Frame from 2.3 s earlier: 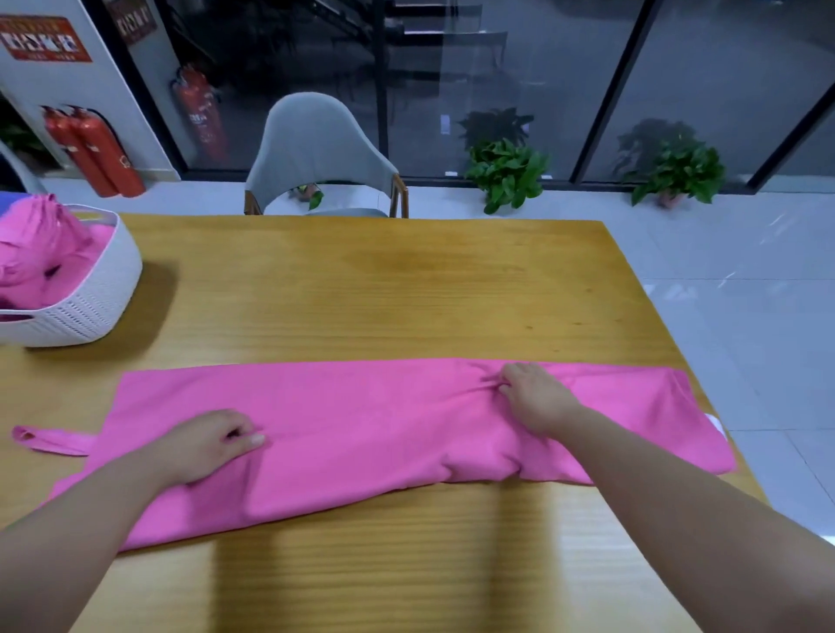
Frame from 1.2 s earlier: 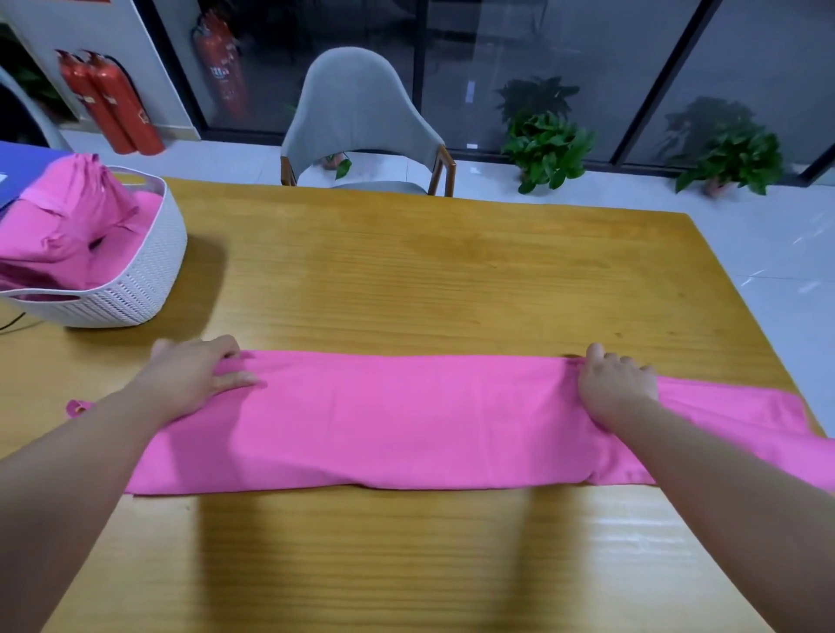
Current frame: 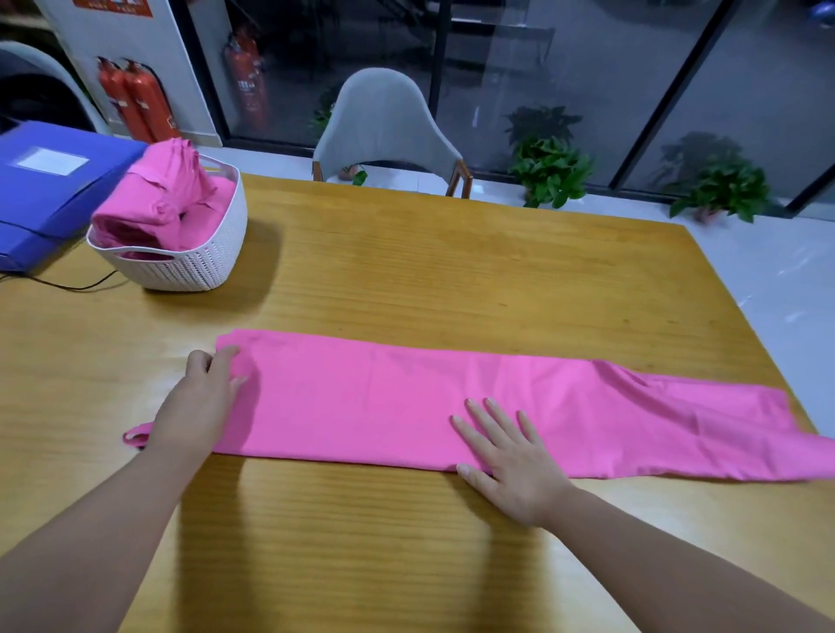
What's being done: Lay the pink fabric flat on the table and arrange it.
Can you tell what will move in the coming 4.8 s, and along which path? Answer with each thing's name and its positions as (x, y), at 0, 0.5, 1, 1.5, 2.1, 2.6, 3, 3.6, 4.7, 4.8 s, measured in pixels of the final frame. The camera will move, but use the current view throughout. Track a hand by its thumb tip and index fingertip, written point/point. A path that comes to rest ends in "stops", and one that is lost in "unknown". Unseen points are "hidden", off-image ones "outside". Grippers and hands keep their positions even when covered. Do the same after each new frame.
pink towel with strap: (476, 411) (473, 411) (493, 414) (468, 411) (517, 412) (549, 416) (561, 427) (535, 423) (593, 448) (593, 448)
left hand: (233, 383)/(225, 354) (422, 401)/(420, 359) (399, 378)/(384, 359) (636, 414)/(615, 369) (667, 437)/(640, 388) (682, 489)/(686, 473) (691, 443)/(681, 433) (630, 421)/(605, 375) (737, 569)/(755, 538) (760, 523)/(771, 510)
right hand: (467, 468)/(452, 409) (454, 404)/(455, 367) (675, 389)/(664, 392) (714, 394)/(725, 395) (745, 396)/(765, 388) (764, 509)/(756, 481) (751, 473)/(776, 496) (788, 461)/(786, 429) outside outside

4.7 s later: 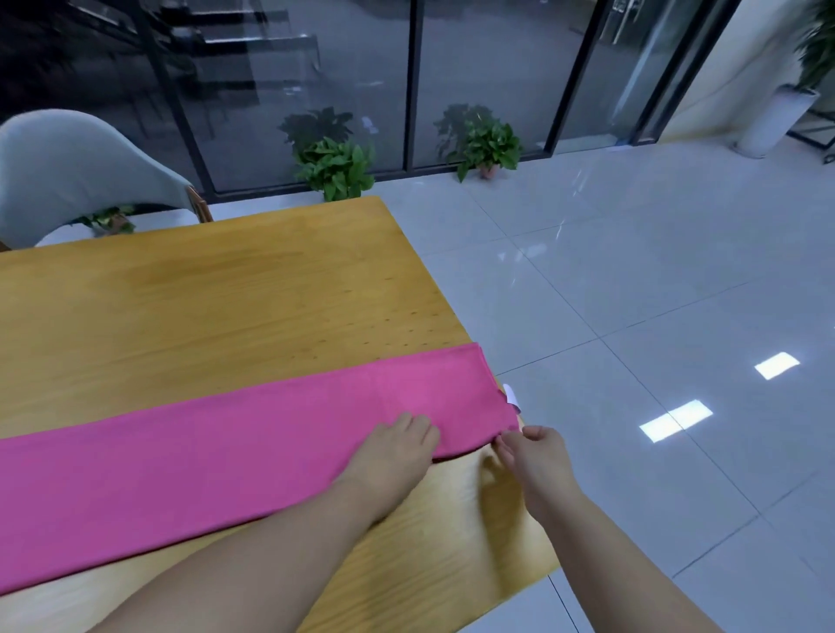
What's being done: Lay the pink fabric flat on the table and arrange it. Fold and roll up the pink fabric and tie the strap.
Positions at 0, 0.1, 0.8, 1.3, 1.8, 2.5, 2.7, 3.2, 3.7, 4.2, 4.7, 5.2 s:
pink towel with strap: (209, 463) (210, 463) (227, 456) outside outside outside outside (3, 465) outside outside outside outside
left hand: (407, 502)/(414, 467) (415, 451)/(421, 435) (217, 473)/(203, 426) outside outside outside outside outside/(1, 395) outside/(38, 556) outside outside outside
right hand: (498, 445)/(524, 450) (494, 431)/(516, 441) (476, 333)/(472, 332) outside (72, 559)/(98, 443) (101, 571)/(149, 478) (62, 510)/(109, 475) (78, 529)/(101, 480) outside/(71, 541) (21, 604)/(56, 597) outside outside

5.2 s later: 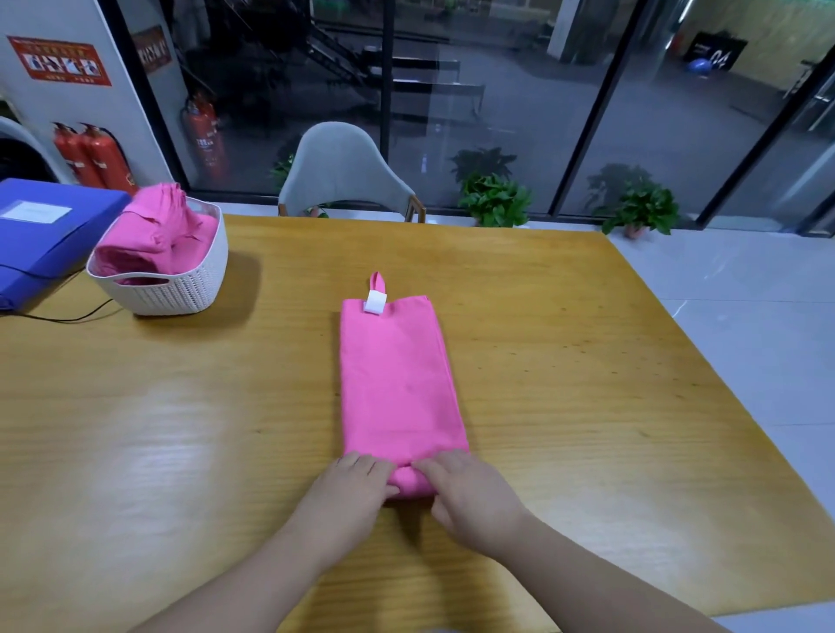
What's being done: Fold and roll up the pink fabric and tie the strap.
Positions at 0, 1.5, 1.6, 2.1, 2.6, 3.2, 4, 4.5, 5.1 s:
pink towel with strap: (401, 395) (397, 399) (398, 399) (399, 389) (400, 422) (399, 407) (409, 366) (436, 333) (455, 330)
left hand: (396, 486)/(385, 480) (398, 437)/(380, 428) (398, 431)/(370, 421) (379, 496)/(380, 428) (405, 435)/(396, 411) (399, 462)/(373, 395) (408, 393)/(395, 382) (413, 348)/(418, 349) (357, 285)/(326, 295)
right hand: (439, 501)/(419, 473) (425, 485)/(419, 435) (439, 513)/(421, 431) (427, 460)/(415, 404) (426, 436)/(416, 425) (417, 437)/(408, 383) (397, 370)/(400, 378) (416, 333)/(395, 338) (469, 357)/(420, 338)

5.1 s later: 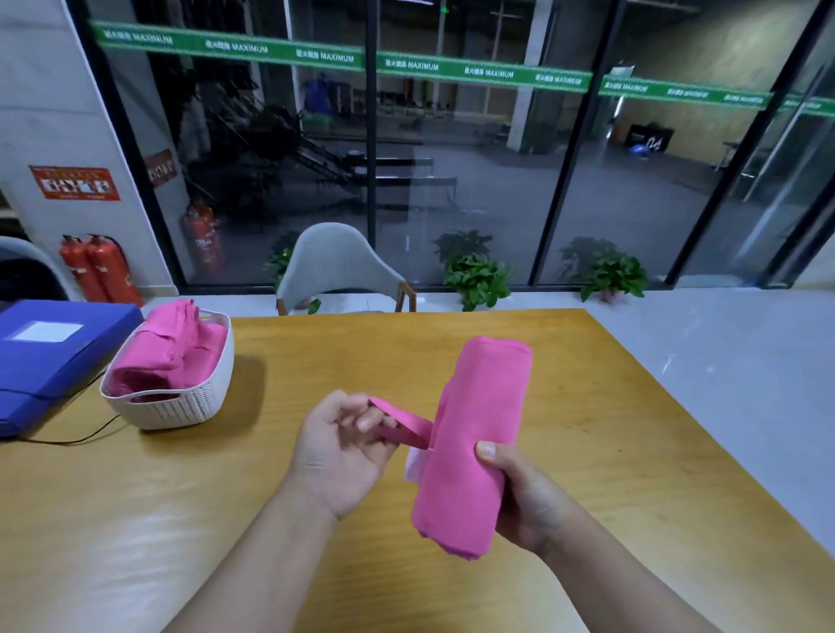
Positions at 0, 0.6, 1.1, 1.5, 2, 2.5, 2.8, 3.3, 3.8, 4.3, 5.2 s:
pink towel with strap: (472, 444) (441, 486) (391, 472) (387, 485) (346, 524) (401, 459) (364, 416) (310, 382) (334, 372) (366, 415) (413, 479)
white basket of pink towels: (171, 371) (171, 371) (171, 371) (171, 371) (171, 371) (171, 371) (171, 371) (171, 371) (178, 361) (343, 404) (429, 480)
left hand: (380, 409)/(350, 417) (410, 514)/(395, 340) (370, 498)/(396, 324) (368, 458)/(415, 405) (366, 464)/(337, 485) (387, 426)/(389, 409) (373, 385)/(371, 389) (282, 350)/(309, 367) (215, 380)/(223, 372) (321, 457)/(336, 441) (414, 456)/(413, 439)
right hand: (491, 474)/(438, 448) (425, 513)/(391, 464) (368, 515)/(378, 380) (405, 518)/(392, 398) (376, 570)/(360, 483) (352, 476)/(357, 451) (371, 377)/(342, 398) (285, 366)/(319, 370) (311, 371)/(339, 356) (387, 446)/(380, 379) (440, 544)/(437, 452)

